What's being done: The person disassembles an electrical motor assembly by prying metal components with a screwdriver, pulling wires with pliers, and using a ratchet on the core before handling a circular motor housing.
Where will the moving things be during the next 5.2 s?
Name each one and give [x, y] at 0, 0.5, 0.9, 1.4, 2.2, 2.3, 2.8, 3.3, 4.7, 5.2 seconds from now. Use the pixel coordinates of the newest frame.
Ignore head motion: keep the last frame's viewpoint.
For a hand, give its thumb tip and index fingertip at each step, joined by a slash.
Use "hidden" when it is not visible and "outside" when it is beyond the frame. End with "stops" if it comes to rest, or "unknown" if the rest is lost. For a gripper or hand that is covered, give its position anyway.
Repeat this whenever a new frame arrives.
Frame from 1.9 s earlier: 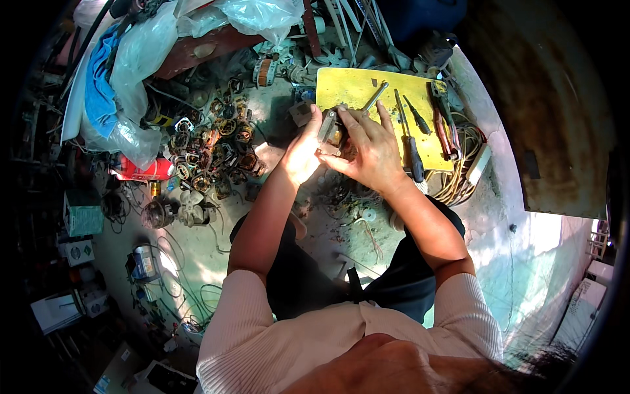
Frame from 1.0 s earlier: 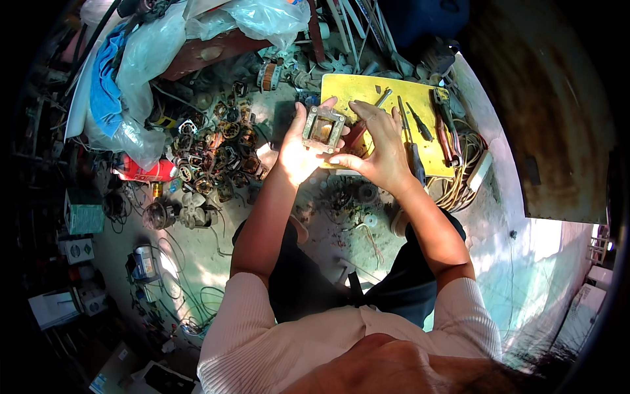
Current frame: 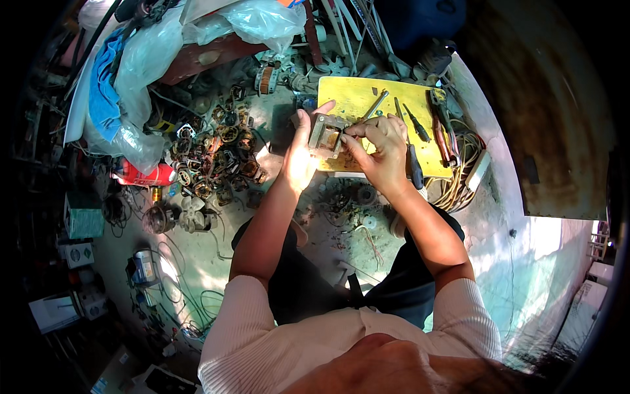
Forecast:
square metal core with copper coil: [328, 136] [327, 136] [317, 128] [318, 128] [328, 128] [328, 128] [335, 123] [346, 114] [349, 119] [341, 119]
left hand: [296, 109]/[334, 105] [297, 109]/[331, 104] [284, 109]/[317, 99] [287, 109]/[318, 101] [292, 108]/[340, 108] [293, 107]/[342, 108] [293, 104]/[341, 110] [325, 116]/[334, 109] [352, 139]/[330, 96] [348, 140]/[332, 105]
right hand: [351, 140]/[354, 135] [356, 135]/[364, 134] [363, 129]/[367, 129] [352, 135]/[353, 129] [335, 151]/[343, 131] [336, 152]/[344, 131] [341, 145]/[348, 123] [359, 123]/[358, 110] [366, 123]/[349, 123] [354, 131]/[343, 137]

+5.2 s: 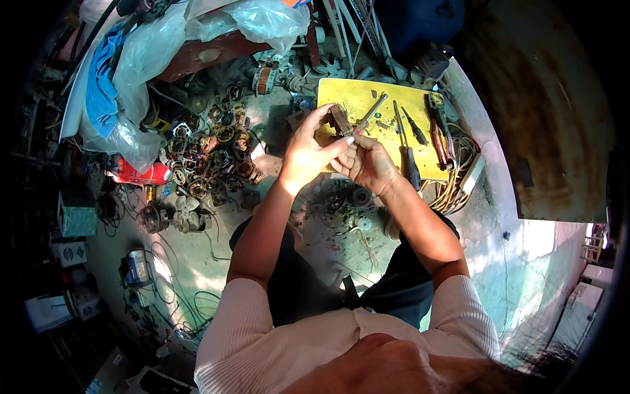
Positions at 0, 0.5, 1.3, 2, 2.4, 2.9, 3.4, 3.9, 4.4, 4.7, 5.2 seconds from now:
square metal core with copper coil: [341, 121] [338, 127] [291, 119] [283, 116] [290, 117] [300, 119] [301, 114] [321, 119] [332, 125] [322, 125] [308, 126]
ratchet wrench with black handle: [443, 130] [443, 130] [443, 130] [452, 128] [443, 119] [435, 106] [401, 103] [368, 104] [370, 107] [352, 121] [343, 129]
left hand: [348, 142]/[333, 107] [343, 139]/[326, 108] [275, 106]/[275, 113] [259, 102]/[294, 105] [269, 107]/[287, 106] [283, 110]/[298, 109] [283, 111]/[298, 105] [296, 109]/[324, 103] [306, 110]/[338, 106] [299, 109]/[332, 107] [289, 109]/[311, 100]
right hand: [353, 133]/[342, 138] [347, 139]/[332, 149] [447, 100]/[445, 103] [445, 122]/[453, 123] [443, 127]/[454, 123] [448, 98]/[448, 97] [412, 109]/[408, 91] [376, 117]/[366, 105] [375, 122]/[365, 104] [358, 134]/[353, 111] [352, 139]/[338, 127]

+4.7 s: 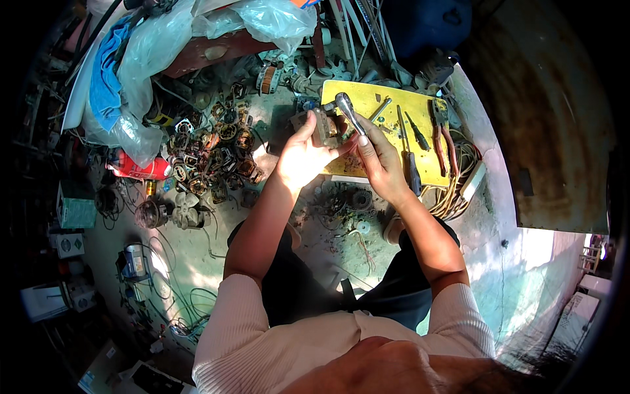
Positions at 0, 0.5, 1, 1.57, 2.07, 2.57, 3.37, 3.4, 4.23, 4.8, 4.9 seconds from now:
square metal core with copper coil: [326, 127] [312, 127] [311, 122] [312, 127] [316, 138] [302, 127] [308, 125] [308, 126] [314, 128] [316, 147] [308, 137]
ratchet wrench with black handle: [356, 125] [348, 133] [360, 162] [349, 156] [337, 147] [342, 159] [348, 159] [346, 157] [357, 167] [341, 155] [341, 155]
left hand: [303, 111]/[336, 110] [293, 109]/[315, 101] [307, 116]/[307, 99] [304, 115]/[313, 108] [300, 115]/[324, 117] [289, 114]/[303, 108] [295, 114]/[312, 109] [295, 113]/[312, 109] [304, 118]/[315, 110] [302, 119]/[323, 126] [295, 113]/[314, 116]
right hand: [361, 137]/[357, 115] [355, 142]/[342, 129] [361, 148]/[351, 158] [346, 160]/[336, 152] [335, 157]/[338, 132] [342, 155]/[328, 158] [346, 166]/[336, 154] [343, 167]/[333, 146] [350, 160]/[348, 171] [337, 165]/[343, 131] [336, 164]/[331, 146]

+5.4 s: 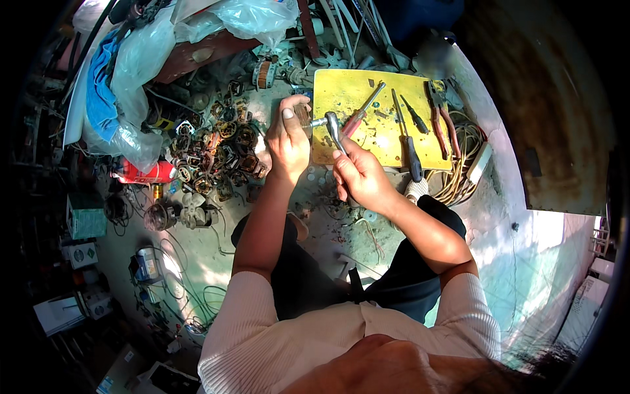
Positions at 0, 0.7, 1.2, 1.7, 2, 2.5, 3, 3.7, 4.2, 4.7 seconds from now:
square metal core with copper coil: [302, 119] [311, 126] [315, 143] [314, 123] [314, 123] [316, 141] [323, 157] [311, 124] [315, 120] [311, 117]
ratchet wrench with black handle: [342, 150] [343, 141] [338, 142] [358, 151] [355, 153] [338, 142] [360, 126] [372, 115] [360, 135] [360, 135]
left hand: [289, 109]/[304, 101] [294, 106]/[314, 103] [315, 114]/[333, 122] [302, 106]/[315, 100] [303, 107]/[316, 103] [302, 110]/[326, 118] [327, 129]/[350, 151] [295, 100]/[317, 113] [294, 105]/[331, 110] [289, 105]/[315, 105]
right hand: [336, 155]/[325, 147] [337, 155]/[336, 126] [338, 152]/[338, 120] [351, 137]/[350, 153] [345, 142]/[340, 156] [338, 149]/[336, 113] [367, 136]/[344, 118] [364, 115]/[360, 117] [352, 128]/[345, 133] [351, 130]/[345, 136]

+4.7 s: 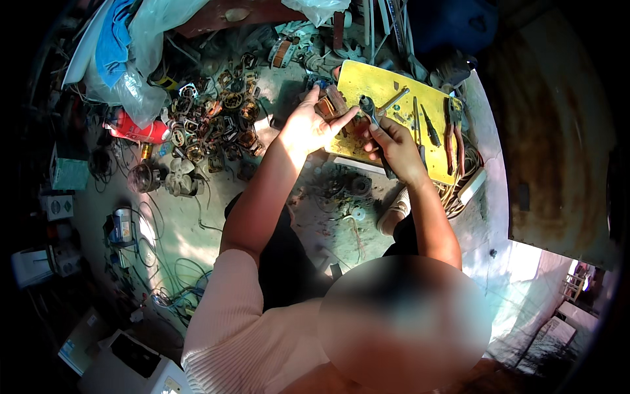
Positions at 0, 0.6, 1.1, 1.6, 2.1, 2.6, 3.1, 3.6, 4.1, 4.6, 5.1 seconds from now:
square metal core with copper coil: [332, 103] [326, 99] [315, 94] [308, 93] [305, 92] [306, 94] [314, 93] [330, 90] [341, 95] [341, 100] [347, 106]
ratchet wrench with black handle: [378, 133] [378, 132] [379, 132] [376, 133] [375, 134] [371, 138] [376, 132] [387, 123] [380, 123] [384, 144] [383, 147]
left hand: [312, 87]/[338, 93] [306, 86]/[339, 93] [302, 88]/[339, 91] [291, 95]/[336, 93] [294, 86]/[335, 92] [297, 89]/[297, 85] [293, 81]/[330, 89] [321, 82]/[323, 76] [346, 107]/[340, 78] [342, 121]/[347, 78] [332, 116]/[352, 85]
right hand: [371, 125]/[363, 130] [372, 125]/[363, 126] [373, 126]/[364, 127] [370, 127]/[362, 128] [369, 128]/[363, 128] [365, 132]/[360, 135] [371, 126]/[364, 129] [382, 119]/[382, 103] [380, 125]/[375, 109] [379, 134]/[368, 130] [377, 138]/[366, 133]

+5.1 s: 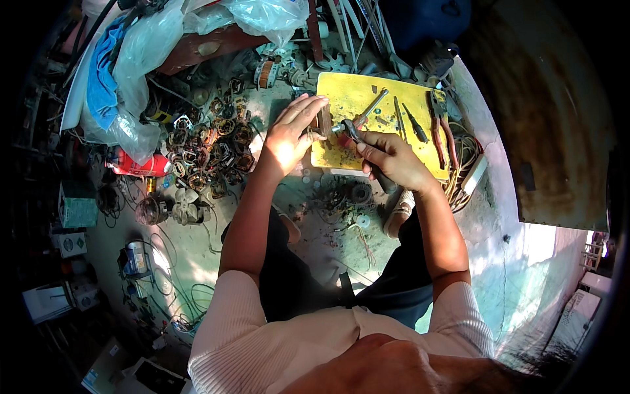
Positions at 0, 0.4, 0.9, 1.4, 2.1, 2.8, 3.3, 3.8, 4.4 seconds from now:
square metal core with copper coil: [323, 120] [312, 115] [322, 97] [346, 83] [342, 86] stops
ratchet wrench with black handle: [367, 154] [367, 134] [441, 114] [457, 116] [419, 135] stops
round metal motor housing: hidden hidden hidden hidden [301, 160] [301, 160] [301, 163] [297, 176] [291, 187]
left hand: [313, 132]/[325, 98] [322, 119]/[307, 93] [335, 102]/[316, 80] [340, 98]/[349, 69] [303, 242]/[301, 226] [312, 176]/[301, 180] [313, 158]/[292, 168] [300, 176]/[286, 181] [278, 179]/[301, 191]
right hand: [358, 146]/[349, 143] [361, 133]/[359, 117] [442, 120]/[443, 113] [454, 122]/[459, 106] [438, 129]/[444, 118] [477, 166]/[486, 151] [483, 168]/[490, 155] [477, 159]/[489, 146] [438, 245]/[487, 139]

